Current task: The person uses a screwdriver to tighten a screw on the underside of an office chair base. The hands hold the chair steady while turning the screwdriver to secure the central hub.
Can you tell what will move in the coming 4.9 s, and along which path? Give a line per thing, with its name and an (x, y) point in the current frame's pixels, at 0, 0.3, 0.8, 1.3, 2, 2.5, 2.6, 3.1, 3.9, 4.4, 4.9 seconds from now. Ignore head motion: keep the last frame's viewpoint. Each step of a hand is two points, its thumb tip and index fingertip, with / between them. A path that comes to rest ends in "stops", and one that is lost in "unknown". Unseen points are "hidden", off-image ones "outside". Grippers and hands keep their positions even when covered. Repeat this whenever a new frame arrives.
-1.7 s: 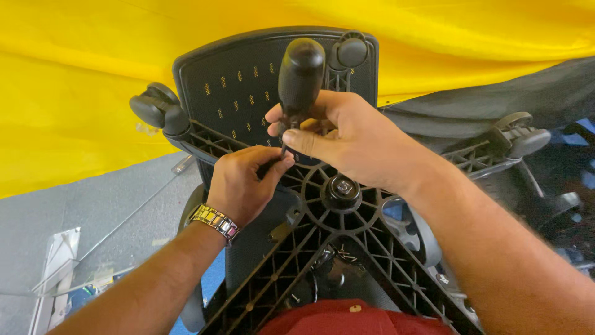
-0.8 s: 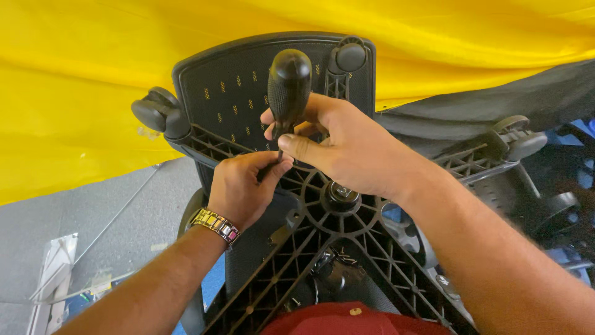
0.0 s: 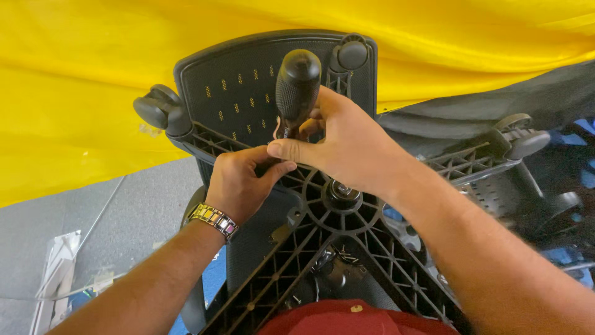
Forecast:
black-handled screwdriver: (294, 106) (292, 101) (289, 102) (294, 113) (290, 104) (288, 100) (292, 102) (310, 70) (324, 76) (311, 85) (297, 87)
left hand: (291, 166)/(283, 157) (292, 166)/(284, 159) (289, 166)/(281, 158) (290, 167)/(274, 167) (288, 165)/(282, 156) (290, 167)/(279, 162) (290, 165)/(280, 161) (293, 169)/(287, 156) (304, 175)/(296, 167) (301, 171)/(295, 165) (298, 171)/(296, 166)
right hand: (276, 154)/(282, 125) (280, 145)/(278, 122) (278, 143)/(277, 113) (273, 158)/(283, 119) (280, 147)/(267, 120) (276, 148)/(279, 116) (277, 148)/(283, 112) (287, 112)/(284, 88) (309, 122)/(304, 102) (307, 126)/(295, 101) (296, 130)/(287, 109)

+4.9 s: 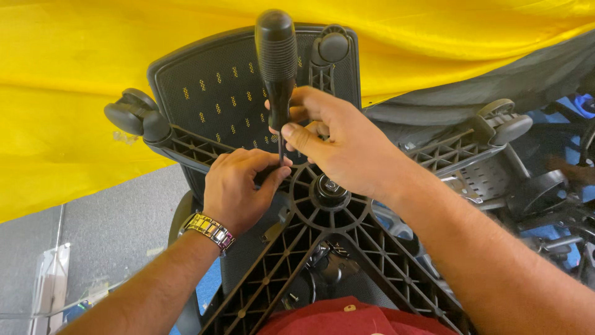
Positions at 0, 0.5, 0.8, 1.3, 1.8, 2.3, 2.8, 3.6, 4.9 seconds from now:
black-handled screwdriver: (279, 86) (273, 93) (289, 91) (310, 89) (301, 91) (298, 88) (296, 88) (323, 94) (430, 104)
black five-legged chair base with casters: (330, 195) (329, 195) (329, 194) (329, 196) (330, 195) (329, 196) (328, 195) (327, 193) (312, 178)
left hand: (286, 172)/(284, 167) (290, 173)/(284, 172) (291, 175)/(284, 172) (285, 174)/(284, 169) (284, 169)/(281, 164) (291, 176)/(283, 170) (288, 176)/(285, 169) (320, 254)/(283, 151) (272, 223)/(300, 157)
right hand: (281, 131)/(271, 109) (277, 134)/(268, 114) (274, 133)/(279, 107) (291, 130)/(281, 113) (285, 134)/(275, 110) (279, 128)/(273, 107) (277, 134)/(278, 109) (297, 136)/(295, 120) (418, 120)/(411, 107)

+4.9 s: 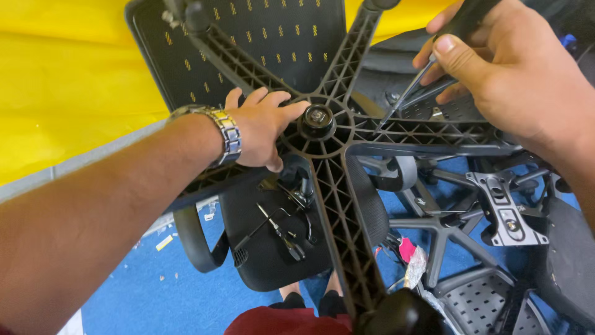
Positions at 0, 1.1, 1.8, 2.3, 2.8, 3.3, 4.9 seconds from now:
black-handled screwdriver: (456, 28) (394, 71) (382, 59) (374, 57) (394, 68) (375, 67) (375, 69)
black five-legged chair base with casters: (317, 126) (305, 130) (318, 110) (313, 114) (307, 114) (305, 112) (303, 120)
left hand: (276, 172)/(304, 105) (250, 135)/(308, 106) (366, 133)/(360, 111) (340, 157)/(344, 148) (337, 151)/(345, 149) (340, 162)/(341, 147) outside
right hand: (440, 47)/(433, 34) (368, 122)/(356, 113) (358, 102)/(362, 96) (364, 101)/(346, 89) (365, 119)/(348, 92) (345, 122)/(344, 113) (347, 134)/(340, 127)

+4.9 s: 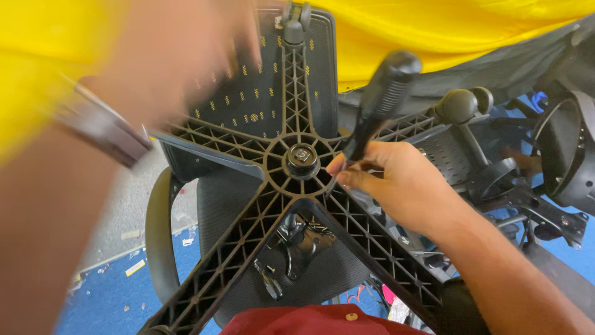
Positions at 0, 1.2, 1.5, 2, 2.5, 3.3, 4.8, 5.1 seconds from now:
black-handled screwdriver: (370, 121) (365, 122) (358, 114) (356, 115) (356, 119) (352, 118) (344, 106) (347, 108)
left hand: (269, 60)/(276, 47) (335, 193)/(334, 178) (334, 197)/(331, 183) (334, 197)/(333, 184) (334, 198)/(330, 185) (332, 195)/(325, 190) (328, 195)/(327, 189) (333, 196)/(329, 193)
right hand: (342, 181)/(336, 172) (341, 168)/(337, 142) (343, 165)/(340, 136) (338, 168)/(334, 134) (335, 167)/(334, 142) (346, 160)/(326, 137) (344, 152)/(327, 128) (334, 157)/(329, 122)

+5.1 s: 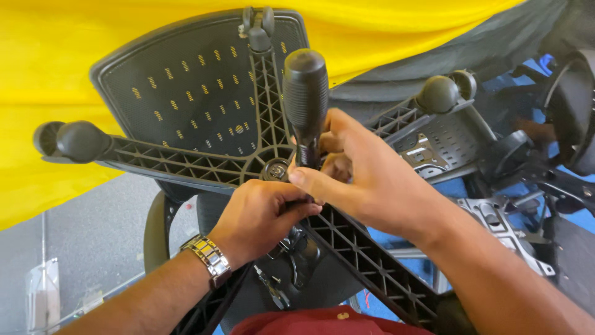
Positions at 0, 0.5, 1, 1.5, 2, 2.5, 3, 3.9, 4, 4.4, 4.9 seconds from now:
black-handled screwdriver: (307, 121) (300, 118) (290, 120) (296, 114) (294, 114) (301, 123) (298, 117) (296, 114) (294, 115) (291, 121) (287, 125)
right hand: (298, 176)/(292, 138) (299, 167)/(287, 143) (295, 168)/(280, 144) (301, 160)/(286, 144) (301, 169)/(288, 143) (291, 181)/(285, 154) (286, 174)/(289, 148) (286, 174)/(282, 140) (290, 175)/(285, 144) (290, 177)/(286, 137) (287, 184)/(286, 154)

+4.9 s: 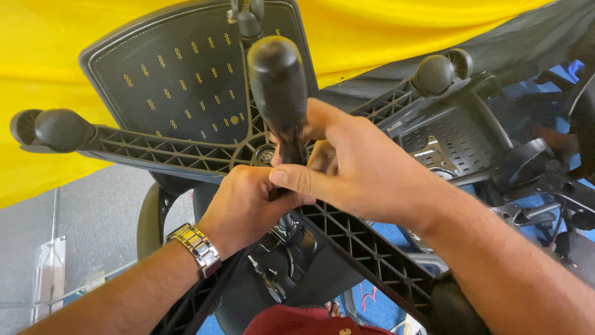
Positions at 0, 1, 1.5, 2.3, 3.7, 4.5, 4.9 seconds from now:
black-handled screwdriver: (283, 112) (284, 98) (289, 95) (287, 98) (281, 102) (281, 113) (288, 103)
right hand: (280, 174)/(281, 143) (280, 161)/(272, 135) (285, 153)/(280, 133) (279, 155)/(269, 140) (277, 161)/(269, 137) (276, 176)/(276, 137) (272, 170)/(277, 131)

